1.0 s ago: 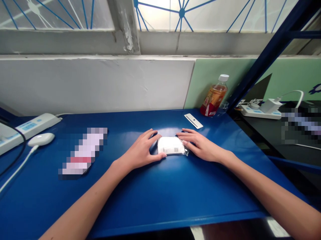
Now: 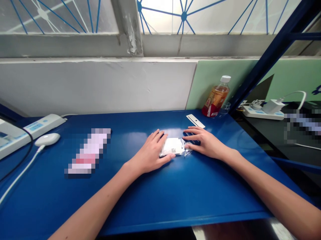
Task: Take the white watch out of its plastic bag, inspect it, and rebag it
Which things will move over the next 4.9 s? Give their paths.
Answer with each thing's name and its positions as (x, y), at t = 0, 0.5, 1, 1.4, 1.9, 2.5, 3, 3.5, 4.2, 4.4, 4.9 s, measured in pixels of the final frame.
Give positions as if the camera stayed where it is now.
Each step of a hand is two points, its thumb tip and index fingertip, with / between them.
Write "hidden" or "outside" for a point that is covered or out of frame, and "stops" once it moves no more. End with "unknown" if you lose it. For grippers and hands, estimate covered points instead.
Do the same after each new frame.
white wristwatch: hidden hidden hidden (188, 142) (189, 142) (197, 139) (199, 136) (205, 127) (174, 126) stops
left hand: (174, 156)/(168, 135) (172, 155)/(169, 139) (172, 155)/(169, 140) (170, 154)/(167, 138) (171, 154)/(167, 139) (170, 155)/(166, 139) (169, 155)/(166, 139) (171, 150)/(168, 132) (179, 132)/(189, 138) (180, 134)/(191, 142) (177, 135)/(187, 142)
right hand: (186, 146)/(182, 140) (189, 142)/(184, 140) (183, 148)/(179, 143) (192, 144)/(190, 142) (187, 150)/(182, 142) (186, 142)/(194, 143) (198, 127)/(191, 132) (205, 117)/(198, 110) (172, 114)/(160, 115) (172, 114)/(160, 116) (175, 111)/(160, 117)

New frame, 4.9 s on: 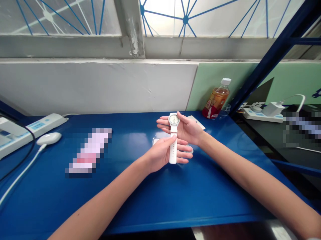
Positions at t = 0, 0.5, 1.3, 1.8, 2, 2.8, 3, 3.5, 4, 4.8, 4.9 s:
white wristwatch: (174, 127) (175, 126) (175, 127) (175, 127) (175, 125) (175, 125) (177, 125) (177, 126) (177, 127) (179, 124) (185, 113)
left hand: (177, 136)/(187, 144) (179, 136)/(189, 145) (178, 137)/(189, 146) (178, 137)/(187, 146) (178, 135)/(186, 142) (180, 137)/(186, 147) (182, 137)/(184, 147) (184, 140)/(191, 144) (183, 143)/(191, 146) (178, 136)/(189, 145) (170, 129)/(187, 141)
right hand: (176, 112)/(161, 118) (180, 107)/(163, 117) (187, 104)/(161, 119) (179, 114)/(161, 119) (178, 113)/(165, 116) (171, 120)/(162, 116) (170, 122)/(163, 117) (173, 115)/(162, 118) (185, 103)/(162, 121) (183, 106)/(175, 112) (191, 100)/(189, 105)

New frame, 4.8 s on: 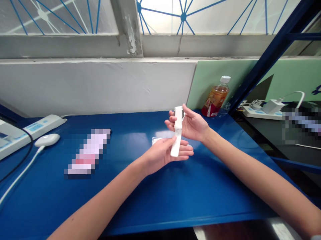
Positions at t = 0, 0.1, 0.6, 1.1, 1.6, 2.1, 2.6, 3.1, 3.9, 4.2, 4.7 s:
white wristwatch: (179, 123) (185, 112) (180, 118) (174, 127) (176, 129) (175, 128) (176, 130) (166, 120) (188, 134) (188, 136) (181, 139)
left hand: (177, 135)/(189, 144) (169, 128)/(186, 141) (178, 133)/(183, 134) (186, 138)/(186, 144) (186, 140)/(187, 145) (184, 137)/(186, 143) (186, 141)/(189, 146) (175, 132)/(175, 132) (175, 158)/(175, 138) (172, 153)/(171, 138) (170, 153)/(169, 137)
right hand: (182, 105)/(174, 111) (190, 98)/(188, 103) (180, 104)/(170, 110) (172, 116)/(162, 121) (172, 116)/(162, 116) (180, 104)/(162, 115) (181, 104)/(161, 118) (180, 103)/(167, 110) (189, 131)/(186, 129) (192, 134)/(189, 132) (184, 137)/(182, 135)

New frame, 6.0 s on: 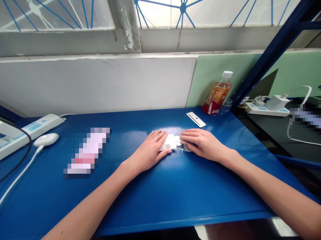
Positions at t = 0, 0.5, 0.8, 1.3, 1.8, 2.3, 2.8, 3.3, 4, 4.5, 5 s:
clear plastic bag with white label: (171, 143) (171, 142) (171, 142) (171, 144) (170, 143) (170, 144) (170, 144) (170, 144) (172, 144) (181, 137) (176, 147)
white wristwatch: (178, 140) hidden hidden hidden hidden hidden hidden hidden hidden (184, 133) (175, 141)
left hand: (172, 151)/(170, 135) (172, 151)/(170, 135) (173, 151)/(171, 135) (173, 152)/(172, 136) (172, 151)/(171, 135) (172, 151)/(170, 135) (172, 151)/(171, 136) (172, 151)/(171, 136) (173, 151)/(176, 136) (165, 141)/(164, 123) (175, 165)/(170, 132)
right hand: (184, 142)/(179, 142) (178, 150)/(177, 132) (178, 151)/(176, 129) (182, 146)/(177, 134) (182, 147)/(174, 137) (179, 150)/(172, 141) (180, 151)/(173, 141) (181, 150)/(172, 146) (186, 138)/(176, 136) (191, 125)/(187, 125) (182, 145)/(177, 130)

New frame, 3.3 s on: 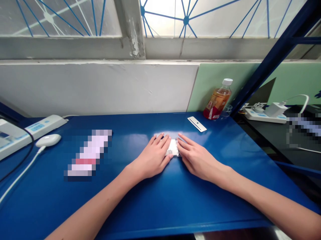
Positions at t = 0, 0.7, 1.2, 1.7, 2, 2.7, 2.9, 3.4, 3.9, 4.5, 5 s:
clear plastic bag with white label: (172, 147) (174, 148) (183, 141) (177, 151) (175, 151) (175, 150) (175, 150) (175, 150) (175, 150) (173, 146) (174, 146)
white wristwatch: hidden hidden (185, 137) (177, 145) (175, 146) (174, 145) (174, 145) (174, 145) (174, 145) (176, 144) (178, 145)
left hand: (173, 155)/(172, 139) (175, 155)/(177, 140) (167, 145)/(167, 127) (176, 169)/(171, 136) (173, 168)/(169, 136) (171, 170)/(167, 135) (171, 169)/(167, 136) (172, 170)/(167, 136) (171, 168)/(166, 135) (167, 154)/(165, 139) (167, 154)/(165, 137)
right hand: (182, 154)/(174, 149) (188, 143)/(178, 139) (193, 129)/(188, 130) (184, 149)/(179, 134) (184, 169)/(177, 135) (185, 167)/(179, 133) (184, 167)/(179, 133) (184, 168)/(179, 134) (184, 166)/(180, 134) (186, 143)/(193, 149) (187, 158)/(180, 135)

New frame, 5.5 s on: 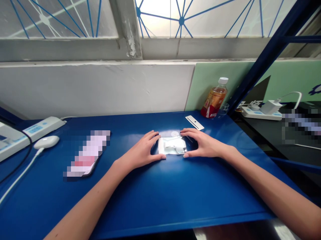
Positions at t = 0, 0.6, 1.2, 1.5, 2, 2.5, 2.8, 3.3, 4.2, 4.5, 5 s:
left hand: (166, 158)/(162, 136) (166, 158)/(162, 137) (166, 152)/(168, 138) (165, 147)/(168, 139) (165, 141)/(166, 138) (168, 155)/(165, 137) (168, 160)/(164, 137) stops
right hand: (185, 158)/(179, 136) (185, 158)/(179, 136) (185, 157)/(178, 135) (186, 144)/(178, 140) (185, 140)/(182, 135) (185, 141)/(180, 137) (186, 159)/(179, 136) stops

